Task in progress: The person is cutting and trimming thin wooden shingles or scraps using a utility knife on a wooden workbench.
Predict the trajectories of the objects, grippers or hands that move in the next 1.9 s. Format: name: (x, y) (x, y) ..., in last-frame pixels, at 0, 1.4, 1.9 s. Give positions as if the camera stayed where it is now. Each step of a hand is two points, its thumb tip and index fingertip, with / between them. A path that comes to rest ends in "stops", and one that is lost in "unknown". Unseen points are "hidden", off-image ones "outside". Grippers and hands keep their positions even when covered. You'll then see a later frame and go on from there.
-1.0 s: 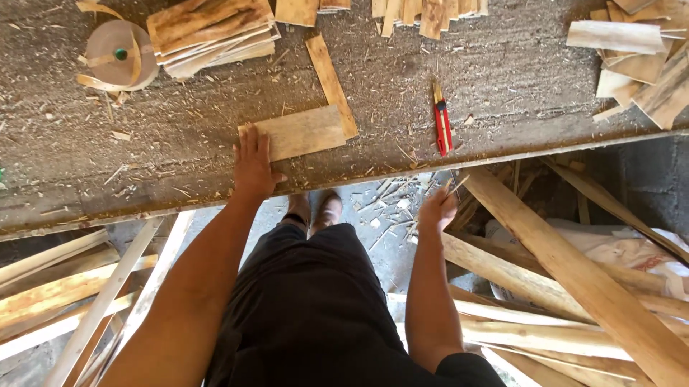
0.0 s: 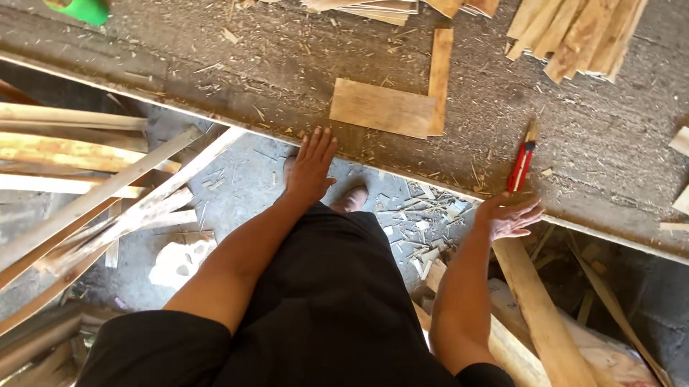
left hand: (335, 182)/(334, 138) (260, 108)/(224, 69) (255, 106)/(239, 71)
right hand: (511, 190)/(544, 198) (363, 140)/(406, 123) (354, 138)/(392, 120)

